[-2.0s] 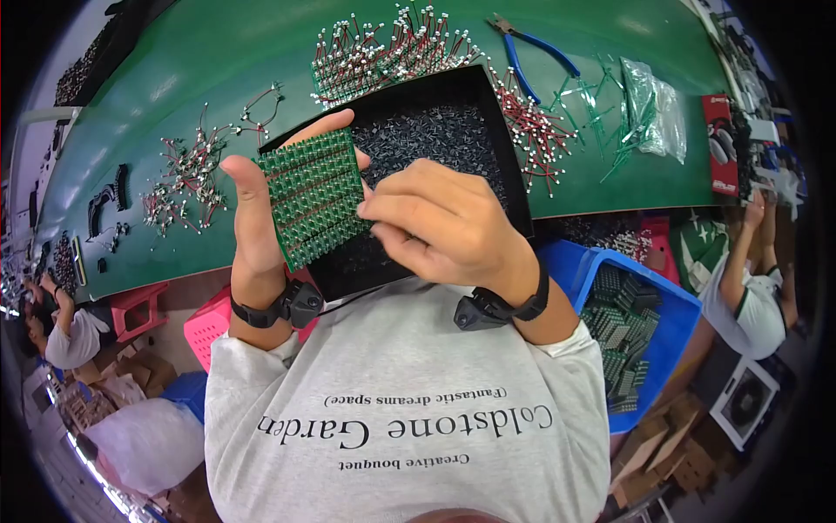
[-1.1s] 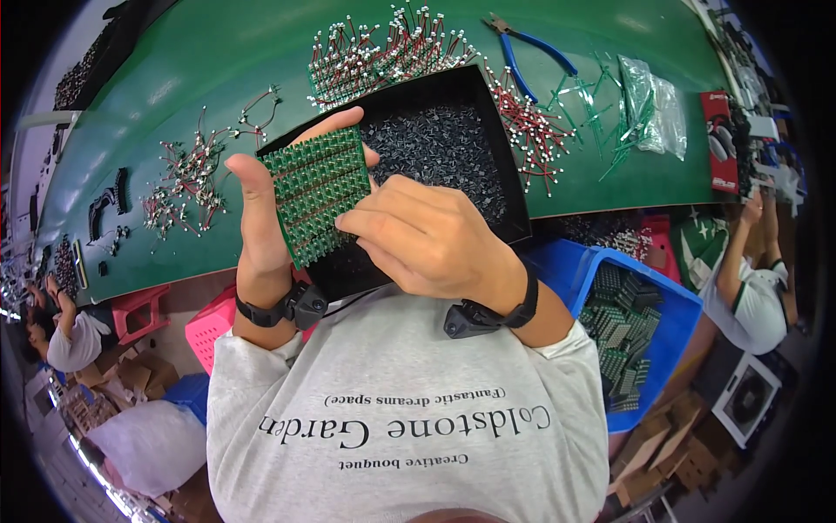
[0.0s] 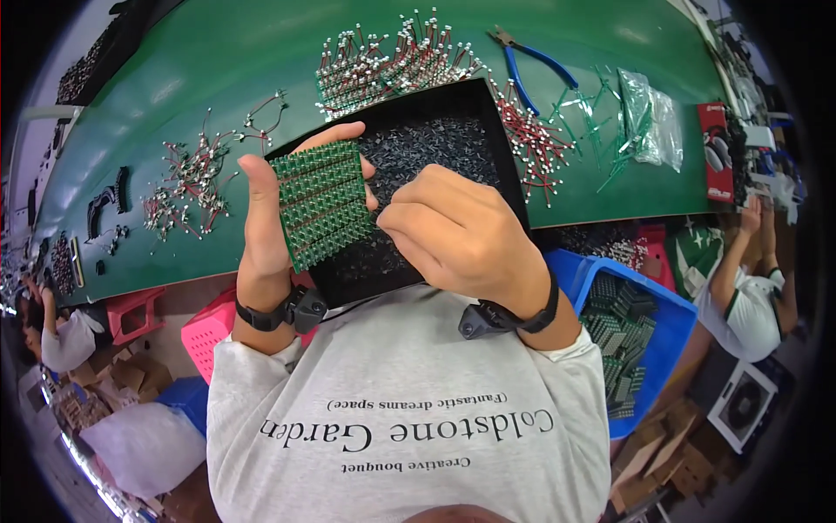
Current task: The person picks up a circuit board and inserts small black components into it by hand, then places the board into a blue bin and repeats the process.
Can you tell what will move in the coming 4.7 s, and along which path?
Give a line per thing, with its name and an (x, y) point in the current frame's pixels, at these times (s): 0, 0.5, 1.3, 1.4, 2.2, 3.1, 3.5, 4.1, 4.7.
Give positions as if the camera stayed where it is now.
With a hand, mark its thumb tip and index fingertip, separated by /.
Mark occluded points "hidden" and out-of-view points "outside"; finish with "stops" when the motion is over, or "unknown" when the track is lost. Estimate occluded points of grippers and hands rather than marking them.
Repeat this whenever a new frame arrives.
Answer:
green circuit board: (321, 204) (317, 196) (305, 184) (304, 184) (313, 177) (318, 178) (309, 165) (321, 167) (326, 169)
left hand: (224, 154)/(354, 126) (226, 164)/(342, 130) (246, 137)/(337, 118) (244, 138)/(333, 118) (247, 132)/(341, 107) (244, 142)/(336, 107) (246, 127)/(334, 99) (263, 123)/(348, 102) (268, 117)/(354, 99)
right hand: (393, 234)/(384, 221) (338, 268)/(350, 257) (328, 253)/(340, 239) (328, 252)/(339, 237) (326, 252)/(339, 242) (330, 248)/(341, 239) (319, 243)/(333, 230) (316, 255)/(327, 244) (326, 252)/(333, 240)

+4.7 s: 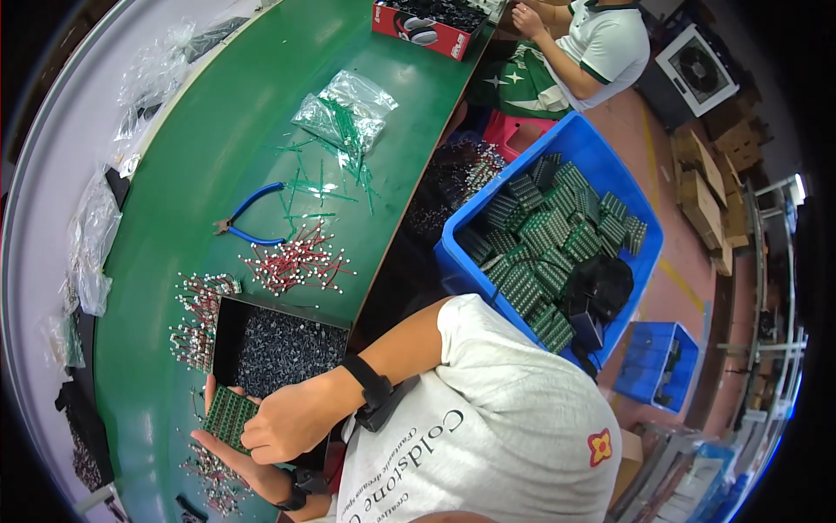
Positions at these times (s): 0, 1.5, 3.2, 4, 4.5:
green circuit board: (234, 420) (242, 413) (247, 424) (245, 436) (245, 444)
left hand: (188, 429)/(207, 376) (180, 434)/(206, 372) (186, 437)/(215, 378) (184, 474)/(201, 397) (204, 503)/(212, 394)
right hand: (279, 452)/(274, 444) (271, 429)/(252, 436) (278, 394)/(268, 396) (274, 394)/(266, 395) (284, 411)/(256, 400)

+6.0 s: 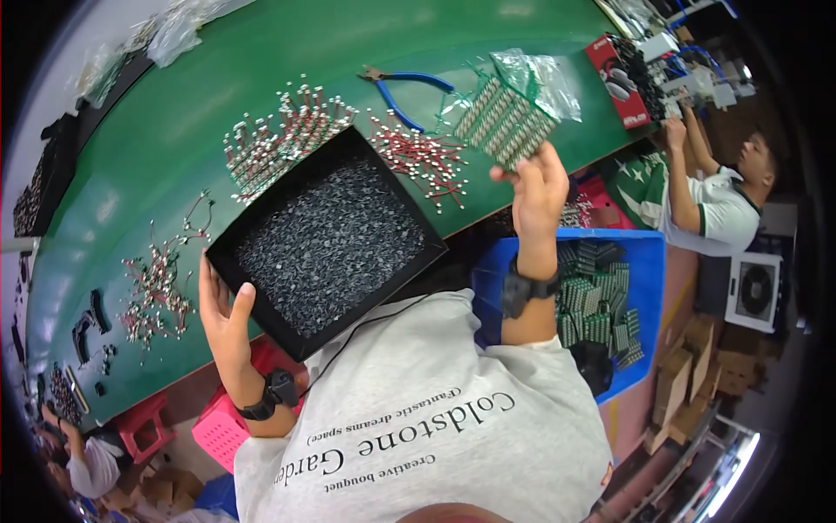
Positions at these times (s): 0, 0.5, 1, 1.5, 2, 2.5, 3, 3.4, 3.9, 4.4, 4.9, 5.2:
green circuit board: (504, 124) (479, 103) stops
green circuit board: hidden hidden hidden hidden hidden (585, 257) (629, 210) (369, 221) (248, 255) (277, 267) (281, 276) (286, 275)
left hand: (246, 283)/(204, 251) (242, 283)/(216, 253) (175, 267)/(178, 256) (145, 263)/(162, 279) (187, 291)/(200, 329) (193, 308)/(207, 343) (179, 312)/(194, 327) (277, 315)/(257, 237) (241, 275)/(245, 207) (285, 289)/(277, 224) (292, 293)/(284, 233) (300, 288)/(292, 232)
right hand: (516, 157)/(512, 132) (505, 113)/(510, 112) (625, 220)/(627, 226) (558, 266)/(569, 256) (557, 261)/(571, 250) (579, 255)/(594, 254) (664, 236)/(642, 206) (445, 185)/(361, 180) (308, 238)/(312, 220) (312, 226)/(306, 215) (311, 245)/(309, 244) (314, 245)/(311, 241)

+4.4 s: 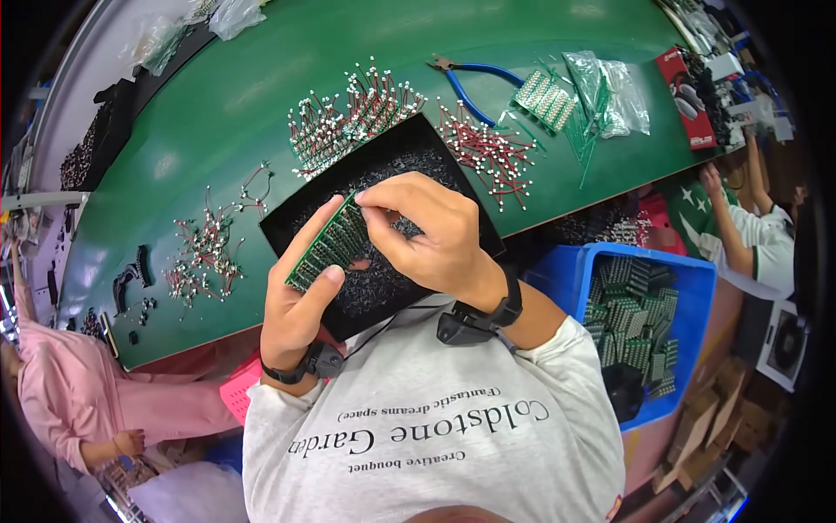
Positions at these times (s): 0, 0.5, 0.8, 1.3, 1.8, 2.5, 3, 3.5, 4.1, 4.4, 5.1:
left hand: (337, 268)/(336, 202) (343, 272)/(342, 211) (352, 268)/(351, 212) (354, 269)/(355, 212) (344, 262)/(349, 208) (331, 267)/(335, 211) (330, 275)/(330, 218) (340, 266)/(338, 212) (331, 264)/(327, 211) (325, 263)/(322, 212) (325, 272)/(314, 214)
right hand: (372, 208)/(366, 197) (368, 227)/(367, 226) (372, 227)/(369, 223) (382, 226)/(378, 218) (388, 220)/(386, 211) (378, 228)/(387, 226) (361, 236)/(359, 236) (379, 236)/(380, 238) (367, 235)/(371, 222) (369, 234)/(368, 221) (363, 245)/(361, 242)

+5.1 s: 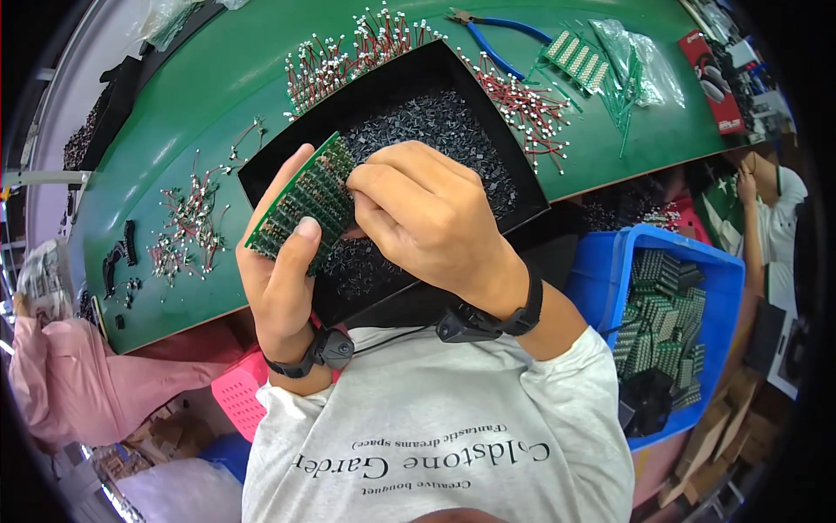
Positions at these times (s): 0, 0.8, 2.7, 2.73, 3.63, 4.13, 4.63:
green circuit board: (306, 204) (296, 200) (293, 193) (293, 194) (290, 201) (289, 198) (311, 206)
left hand: (307, 223)/(301, 153) (292, 216)/(289, 146) (288, 212)/(287, 150) (285, 212)/(285, 150) (277, 209)/(288, 149) (274, 203)/(273, 141) (317, 225)/(323, 162)
right hand: (363, 191)/(358, 181) (367, 203)/(351, 185) (388, 201)/(380, 198) (391, 201)/(382, 198) (367, 213)/(363, 202) (388, 197)/(379, 190) (359, 200)/(353, 178)

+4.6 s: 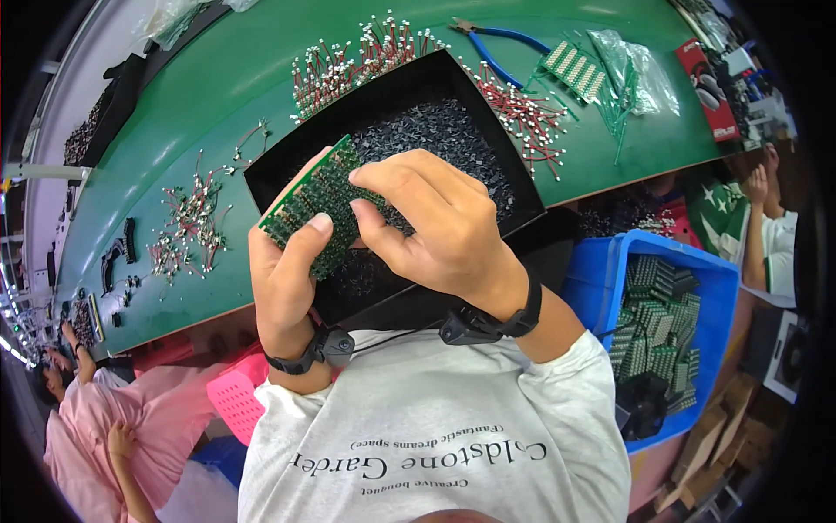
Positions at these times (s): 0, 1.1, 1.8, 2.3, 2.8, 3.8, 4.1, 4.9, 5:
left hand: (324, 224)/(330, 163) (335, 212)/(328, 151) (320, 210)/(317, 147) (335, 225)/(335, 162) (342, 221)/(340, 161) (312, 211)/(314, 168) (312, 214)/(314, 178) (321, 221)/(323, 164) (318, 221)/(318, 165)
right hand: (365, 200)/(361, 179) (390, 183)/(388, 173) (391, 190)/(393, 185) (370, 210)/(360, 191) (377, 206)/(372, 199) (386, 196)/(391, 194) (376, 202)/(375, 193) (365, 213)/(359, 197) (367, 215)/(360, 199)

